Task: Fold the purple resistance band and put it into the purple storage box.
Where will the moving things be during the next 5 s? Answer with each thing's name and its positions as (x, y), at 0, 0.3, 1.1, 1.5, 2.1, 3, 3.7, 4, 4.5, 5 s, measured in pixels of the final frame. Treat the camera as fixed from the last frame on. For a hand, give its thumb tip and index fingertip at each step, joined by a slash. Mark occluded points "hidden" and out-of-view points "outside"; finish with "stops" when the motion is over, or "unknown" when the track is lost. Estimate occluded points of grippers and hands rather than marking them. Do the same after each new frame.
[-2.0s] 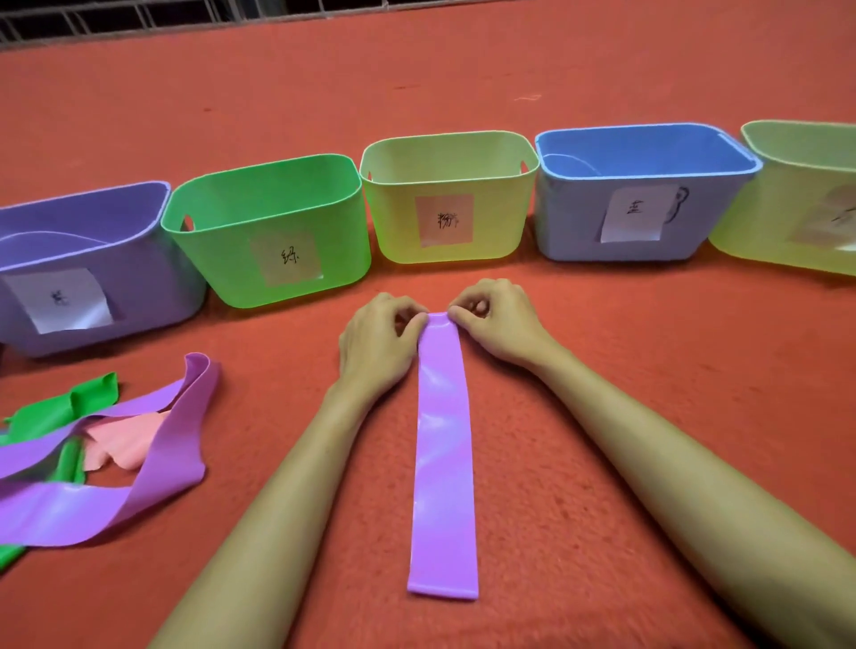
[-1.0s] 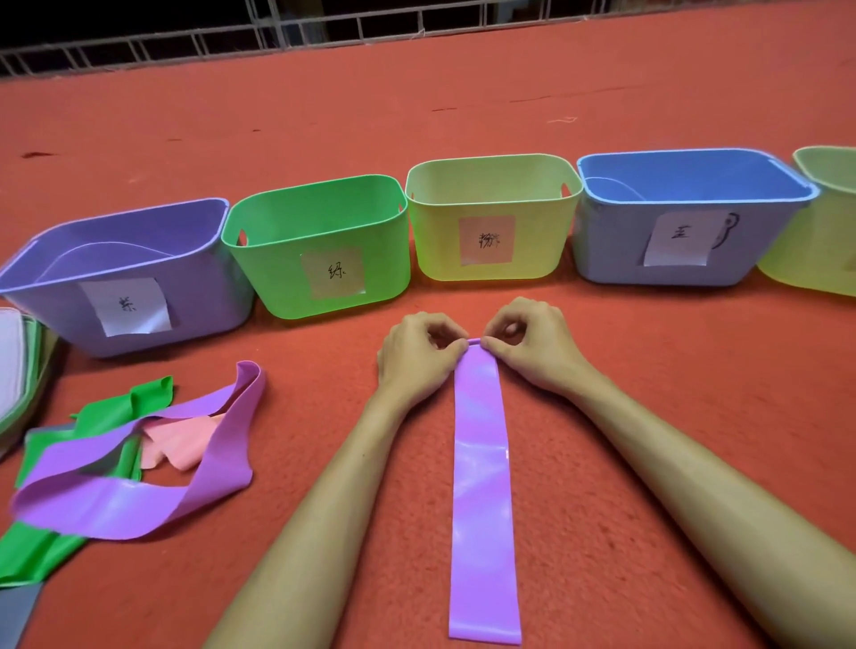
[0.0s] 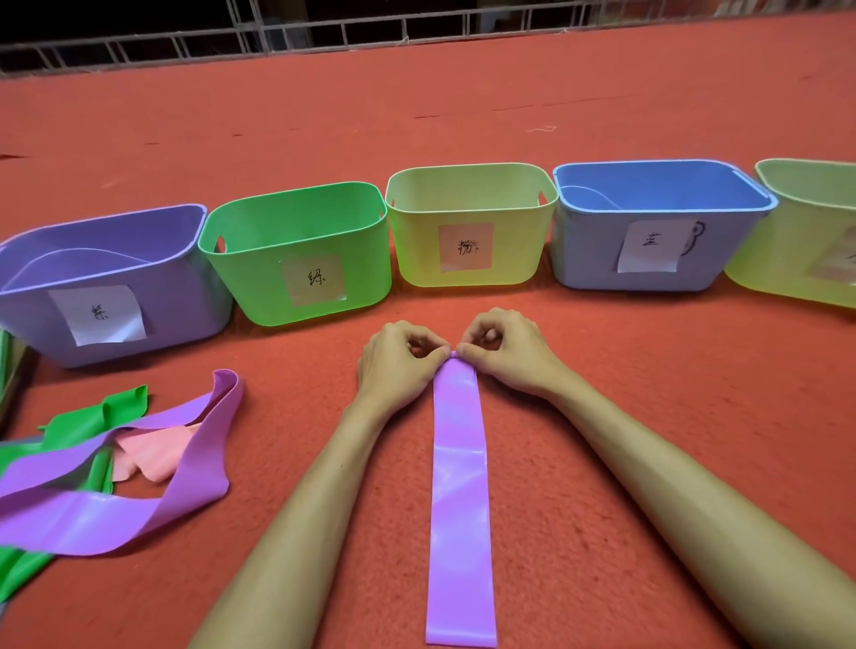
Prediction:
purple resistance band: (460, 492) (461, 495) (460, 499) (460, 499) (462, 486) (461, 460) (462, 448) (464, 438) (463, 429) (465, 425)
left hand: (447, 347)/(448, 347) (449, 355)/(450, 351) (445, 359)/(452, 359) (449, 377)/(451, 372) (446, 368)/(453, 359) (443, 358)/(449, 351) (443, 354)/(447, 348) (449, 349)/(453, 357) (448, 356)/(449, 345) (449, 352)/(452, 346)
right hand: (459, 347)/(466, 349) (461, 351)/(463, 352) (453, 359)/(455, 357) (458, 366)/(460, 366) (461, 365)/(464, 362) (461, 344)/(458, 356) (460, 348)/(458, 353) (463, 347)/(461, 344) (463, 343)/(463, 345) (456, 346)/(455, 345)

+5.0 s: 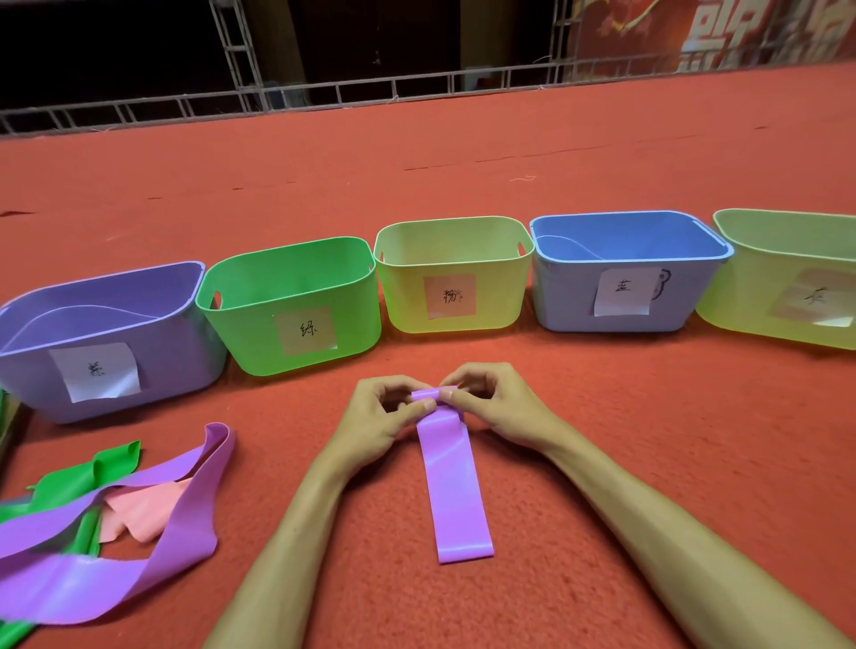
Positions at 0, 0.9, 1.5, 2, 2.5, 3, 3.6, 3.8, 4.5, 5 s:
purple resistance band: (452, 472) (453, 459) (451, 444) (449, 437) (447, 427) (449, 422) (444, 407) (442, 402) (436, 393) (429, 376)
left hand: (435, 400)/(438, 394) (435, 396)/(436, 399) (436, 393)/(435, 391) (433, 407)/(437, 392) (436, 404)/(436, 389) (434, 401)/(438, 402) (432, 396)/(435, 404) (436, 404)/(438, 396) (434, 400)/(431, 394) (430, 393)/(423, 369)

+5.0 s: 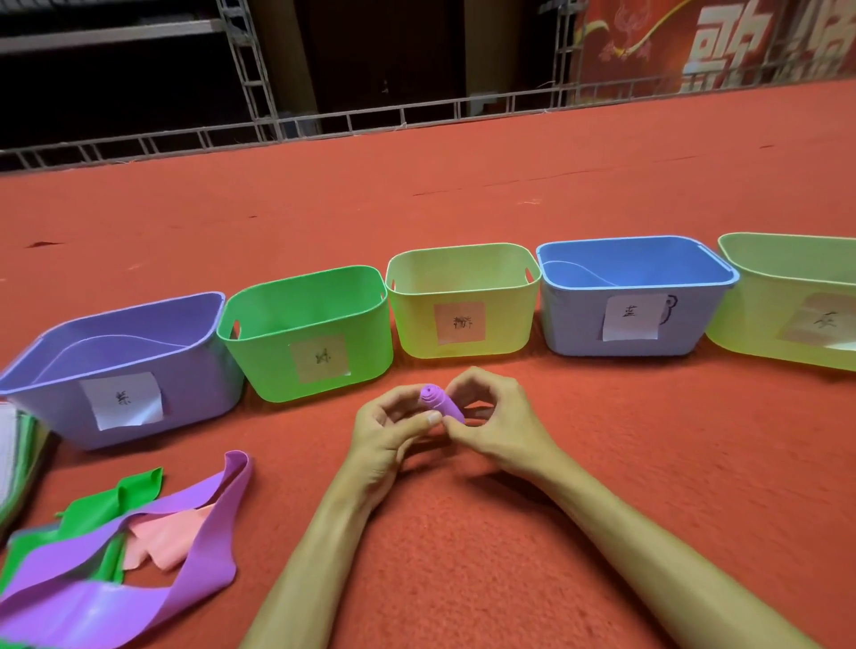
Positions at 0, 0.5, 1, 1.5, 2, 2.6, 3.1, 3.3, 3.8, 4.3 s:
purple resistance band: (441, 403) (223, 337) (111, 318) (134, 346) hidden hidden hidden hidden hidden hidden
purple resistance band: (131, 598) (131, 598) (131, 598) (131, 598) (131, 598) (169, 590) (279, 521) (304, 498) (351, 519) (473, 503)
left hand: (443, 419)/(436, 395) (217, 355)/(210, 333) (117, 338)/(103, 327) (130, 368)/(115, 353) (55, 486)/(40, 491) (111, 537)/(127, 520) (196, 541)/(166, 512) (180, 485)/(131, 461) (196, 546)/(207, 504) (436, 449)/(426, 407)
right hand: (445, 420)/(447, 405) (227, 355)/(237, 347) (114, 338)/(139, 326) (150, 363)/(155, 362) (140, 440)/(173, 444) (258, 523)/(265, 513) (395, 459)/(405, 442) (442, 456)/(429, 406) (437, 474)/(461, 456) (475, 375)/(476, 399)

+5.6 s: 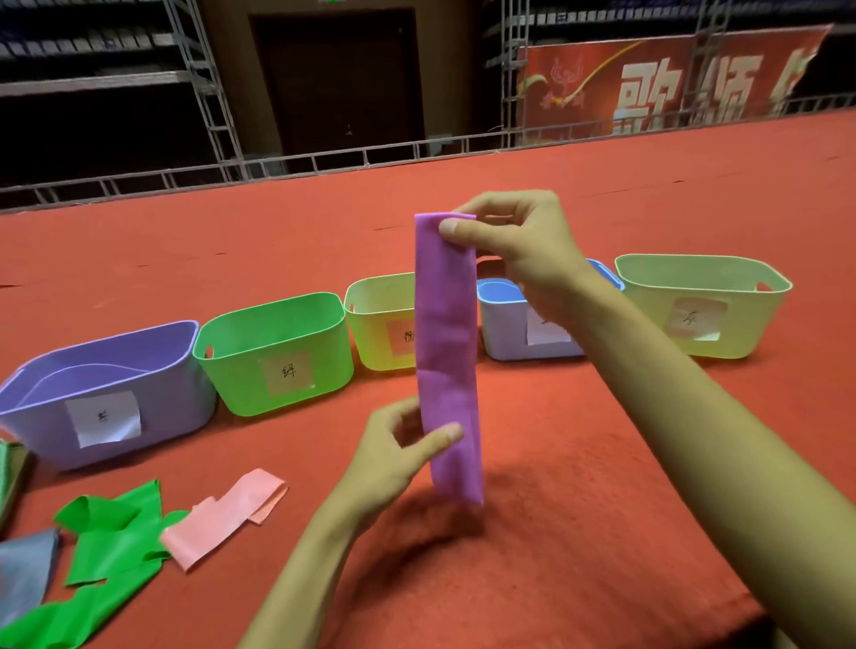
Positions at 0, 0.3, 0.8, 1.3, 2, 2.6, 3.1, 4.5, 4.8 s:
purple resistance band: (447, 359) (456, 434) (436, 512) (435, 526) (436, 537) (437, 538) (436, 537) (436, 509) (436, 500)
left hand: (459, 433)/(458, 413) (476, 546)/(475, 559) (458, 586)/(426, 648) (424, 410)/(426, 404) (423, 411)/(425, 411) (425, 423)/(426, 420) (427, 426)/(427, 423) (418, 411)/(427, 416) (413, 411)/(422, 404)
right hand: (444, 233)/(449, 236) (449, 311)/(454, 306) (431, 407)/(429, 404) (439, 410)/(432, 408) (435, 414)/(439, 417) (434, 421)/(436, 419) (432, 421)/(433, 420) (428, 407)/(428, 407) (427, 399)/(430, 403)

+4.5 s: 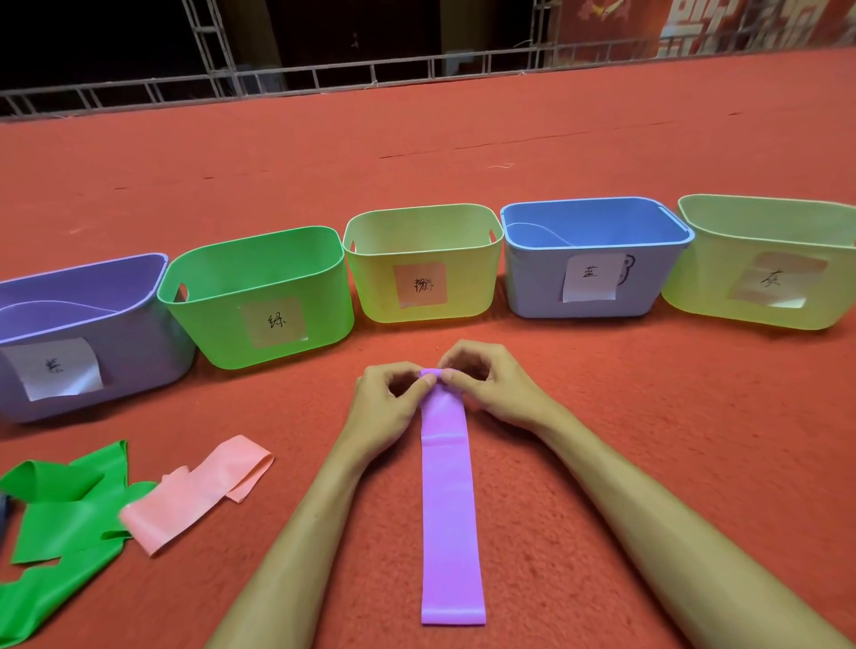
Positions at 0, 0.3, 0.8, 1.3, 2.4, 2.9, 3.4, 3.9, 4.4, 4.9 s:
purple resistance band: (448, 492) (448, 482) (447, 474) (449, 465) (450, 445) (447, 433) (449, 427) (451, 420) (452, 409) (449, 404)
left hand: (430, 376)/(440, 382) (424, 375)/(435, 368) (423, 376)/(430, 366) (422, 370)/(429, 374) (431, 375)/(427, 359) (422, 372)/(425, 363) (424, 371)/(428, 368) (427, 373)/(429, 374) (427, 372)/(428, 367) (432, 379)/(429, 364)

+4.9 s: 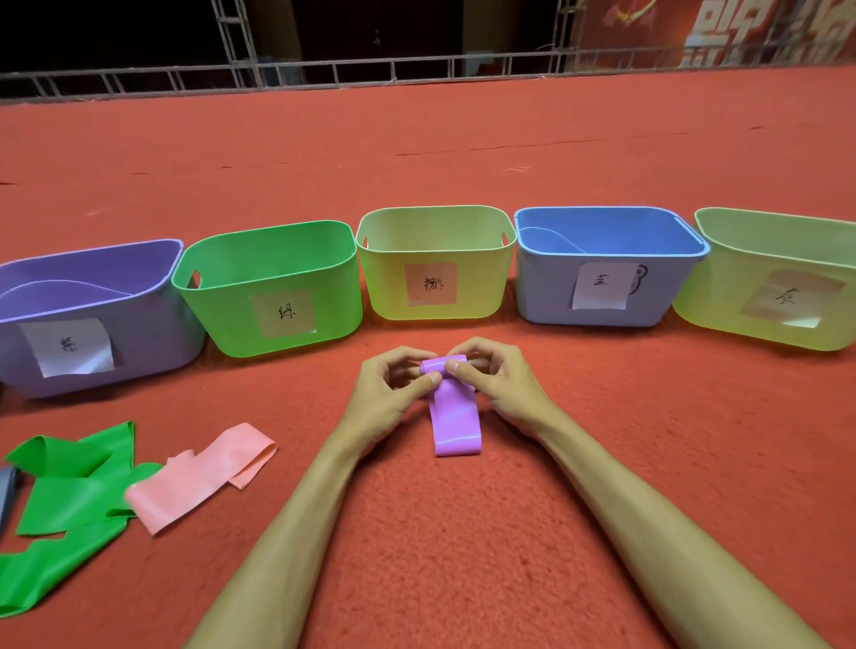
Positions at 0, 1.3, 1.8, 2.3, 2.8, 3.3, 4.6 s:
purple resistance band: (453, 404) (450, 385) (444, 382) (441, 372) (439, 373) (413, 370) (52, 295)
left hand: (438, 379)/(435, 363) (437, 376)/(433, 361) (437, 375)/(435, 364) (432, 379)/(434, 372) (433, 387)/(431, 372) (405, 383)/(404, 370) (32, 302)/(33, 289)
right hand: (449, 365)/(450, 364) (450, 358)/(448, 362) (448, 359)/(444, 362) (442, 371)/(442, 358) (447, 378)/(449, 364) (421, 366)/(410, 349) (52, 293)/(62, 289)

